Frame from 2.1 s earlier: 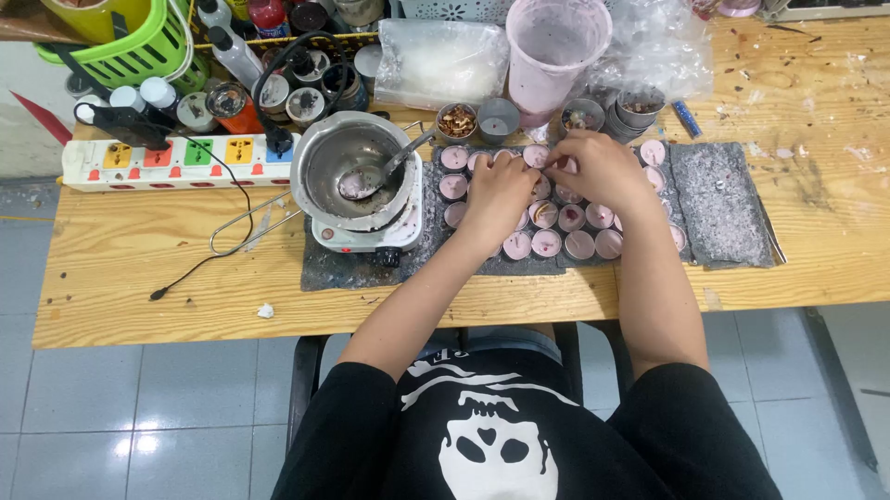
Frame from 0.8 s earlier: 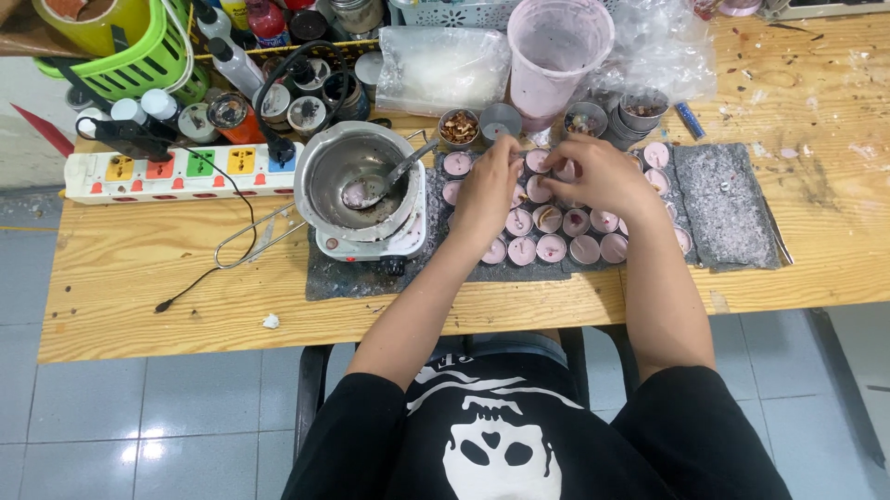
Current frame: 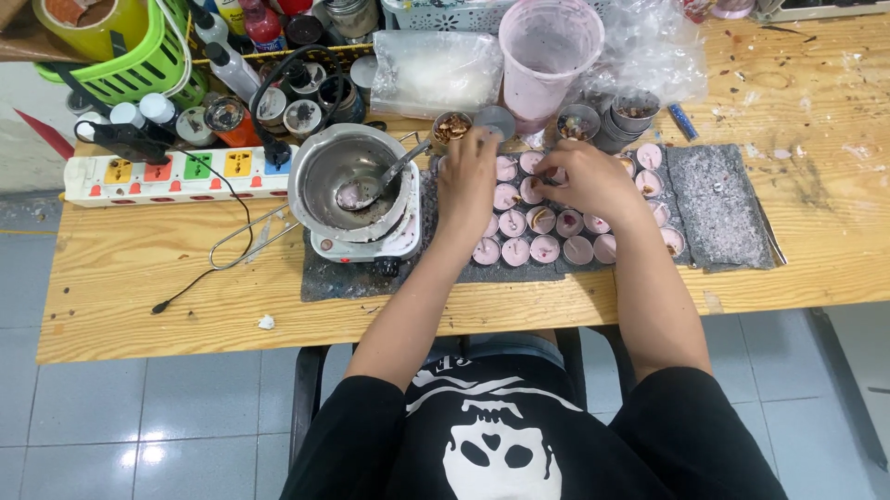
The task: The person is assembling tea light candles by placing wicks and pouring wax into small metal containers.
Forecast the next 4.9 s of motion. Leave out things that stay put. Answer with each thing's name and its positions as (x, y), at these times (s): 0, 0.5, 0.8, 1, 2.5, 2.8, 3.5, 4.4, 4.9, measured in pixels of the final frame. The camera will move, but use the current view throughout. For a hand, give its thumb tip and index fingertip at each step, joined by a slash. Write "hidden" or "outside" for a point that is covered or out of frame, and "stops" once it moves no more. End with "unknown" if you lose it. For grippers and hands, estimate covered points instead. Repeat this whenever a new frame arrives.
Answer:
left hand: (490, 163)/(494, 137) (524, 206)/(518, 194) (526, 199)/(521, 190) (531, 196)/(525, 190) (521, 166)/(522, 151) (517, 164)/(516, 149) (501, 158)/(493, 144) (531, 196)/(531, 169) (530, 203)/(534, 173)
right hand: (540, 193)/(540, 174) (543, 191)/(540, 179) (543, 192)/(542, 178) (541, 191)/(540, 178) (539, 171)/(544, 161) (529, 167)/(531, 155) (468, 118)/(464, 114) (550, 184)/(551, 170) (547, 174)/(551, 169)

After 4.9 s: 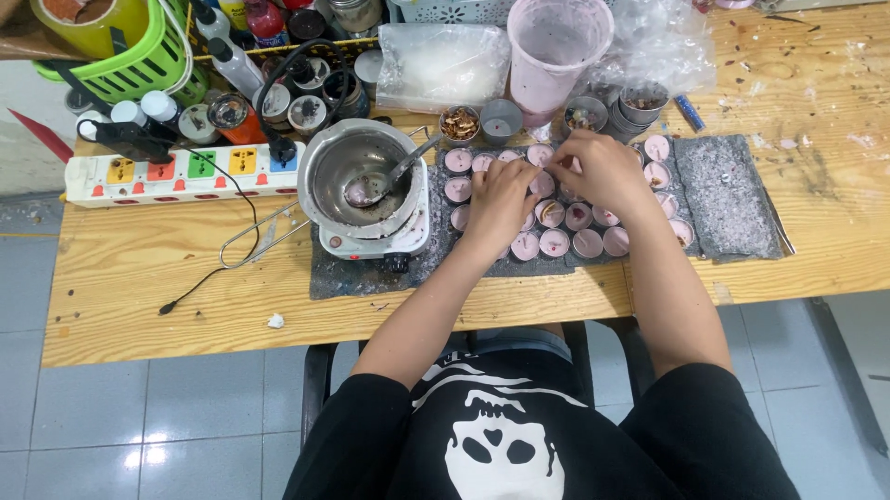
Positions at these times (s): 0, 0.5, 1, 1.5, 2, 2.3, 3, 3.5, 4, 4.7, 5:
pink tea light candle: (555, 243) (555, 243) (555, 243) (555, 243) (555, 243) (555, 243) (555, 243) (555, 243) (555, 243) (549, 161) (543, 166)
left hand: (536, 200)/(539, 169) (539, 198)/(535, 164) (540, 196)/(541, 182) (552, 220)/(545, 202) (546, 210)/(539, 203) (533, 172)/(527, 168) (470, 123)/(471, 114) (522, 223)/(521, 206) (558, 267)/(551, 231) (554, 177)/(544, 138) (539, 174)/(538, 140)
right hand: (553, 171)/(557, 165) (477, 115)/(472, 113) (486, 120)/(492, 114) (563, 170)/(567, 161) (564, 196)/(564, 183) (569, 184)/(570, 176) (567, 182)/(569, 175) (565, 217)/(563, 205) (564, 199)/(567, 187) (564, 169)/(556, 141) (558, 174)/(547, 147)

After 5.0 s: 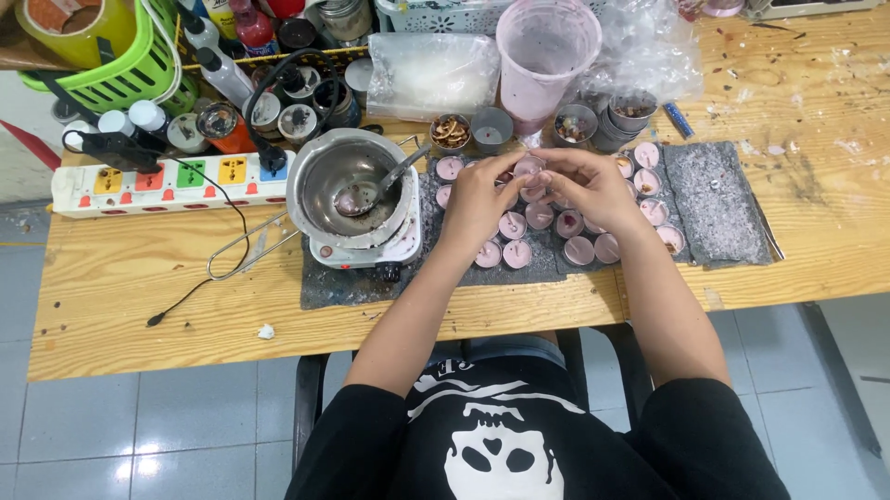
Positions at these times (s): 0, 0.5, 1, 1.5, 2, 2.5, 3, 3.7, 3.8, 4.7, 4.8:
pink tea light candle: (530, 171) (529, 172) (536, 163) (534, 164) (530, 148) (489, 111) (490, 110) (492, 112) (494, 113) (507, 121) (512, 119)
left hand: (526, 179)/(524, 145) (512, 166)/(518, 146) (516, 190)/(532, 163) (511, 169)/(514, 157) (488, 169)/(493, 145) (485, 152)/(481, 119) (490, 159)/(484, 122) (487, 162)/(489, 129) (486, 160)/(488, 131) (488, 159)/(482, 139) (489, 160)/(483, 140)
right hand: (545, 179)/(534, 152) (543, 176)/(532, 153) (552, 166)/(542, 144) (549, 169)/(540, 143) (543, 158)/(538, 126) (501, 125)/(491, 100) (501, 122)/(497, 98) (502, 119)/(498, 98) (504, 121)/(500, 100) (516, 118)/(516, 107) (524, 114)/(524, 105)

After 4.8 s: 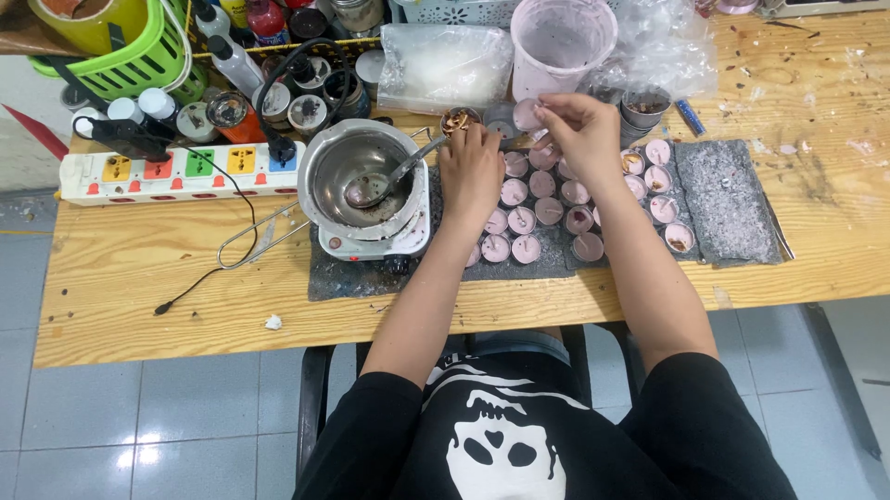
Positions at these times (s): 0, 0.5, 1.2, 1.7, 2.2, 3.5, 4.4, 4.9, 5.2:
pink tea light candle: (527, 115) (539, 110) (561, 127) (555, 245) stops
left hand: (501, 157)/(496, 136) (507, 162)/(499, 125) (529, 167)/(519, 122) (517, 177)/(518, 145) (520, 181)/(514, 153) (505, 236)/(505, 215) (499, 258)/(481, 226) (506, 229)/(487, 205) (505, 231)/(485, 213)
right hand: (539, 111)/(539, 102) (551, 104)/(550, 96) (571, 116)/(568, 112) (550, 241)/(547, 235) (564, 161)/(539, 141) (534, 198)/(528, 188) (494, 201)/(496, 191) (501, 191)/(495, 191) (500, 188)/(492, 185)

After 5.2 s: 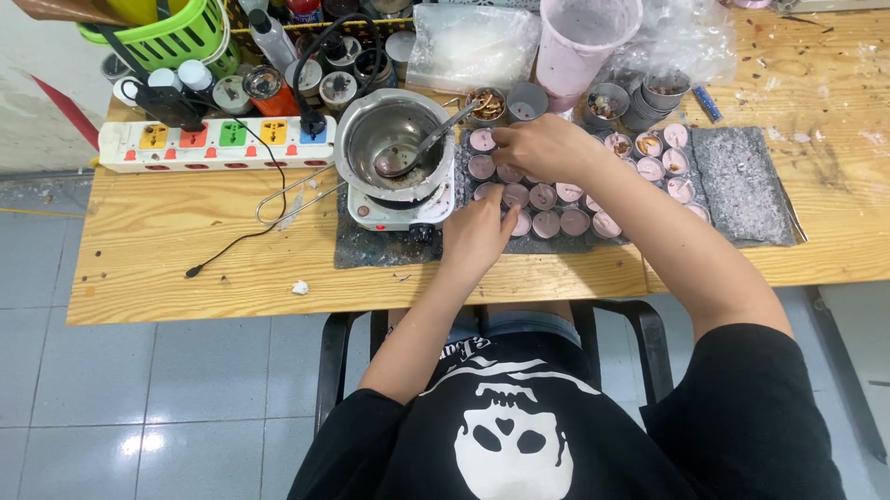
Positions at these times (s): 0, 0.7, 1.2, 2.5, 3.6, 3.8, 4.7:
pink tea light candle: (509, 169) (520, 152) (545, 121) stops
left hand: (517, 208)/(499, 191) (524, 188)/(503, 170) (552, 138)/(546, 117) (548, 147)/(545, 125) (553, 146)/(543, 134) (552, 149)/(542, 135) (549, 129)/(548, 101)
right hand: (514, 166)/(507, 162) (540, 152)/(536, 143) (563, 126)/(566, 115) (569, 117)/(564, 110) stops

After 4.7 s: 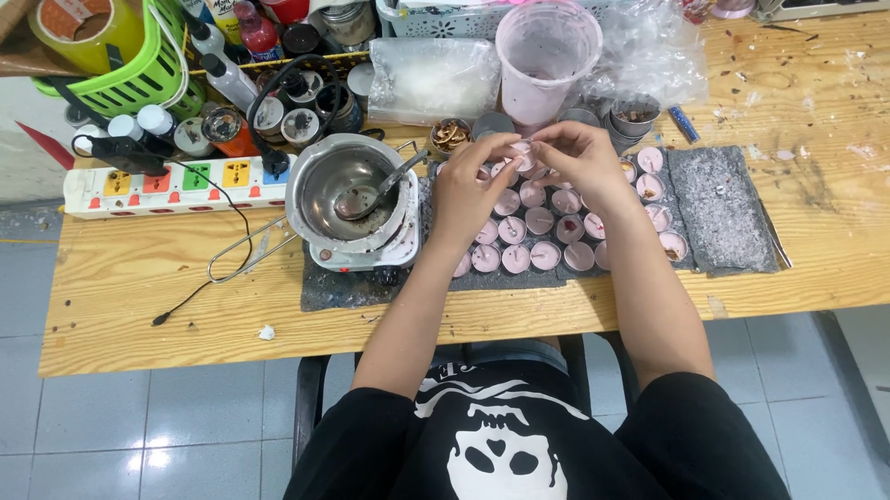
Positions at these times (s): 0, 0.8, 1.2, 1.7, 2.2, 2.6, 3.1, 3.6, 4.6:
pink tea light candle: (521, 156) (530, 144) (529, 144) (532, 141) (534, 140) (533, 141) (528, 137) (523, 142) (524, 133)
left hand: (518, 165)/(515, 137) (473, 140)/(474, 131) (471, 135)/(469, 127) (464, 132)/(462, 122) (479, 183)/(490, 163) (339, 159)/(331, 136) (532, 176)/(530, 159) (528, 151)/(520, 128) (491, 126)/(496, 108)
right hand: (538, 146)/(533, 141) (544, 135)/(541, 130) (543, 134)/(540, 129) (549, 130)/(544, 126) (552, 129)/(547, 125) (549, 130)/(545, 124) (545, 135)/(543, 124) (540, 142)/(538, 129) (538, 132)/(540, 122)

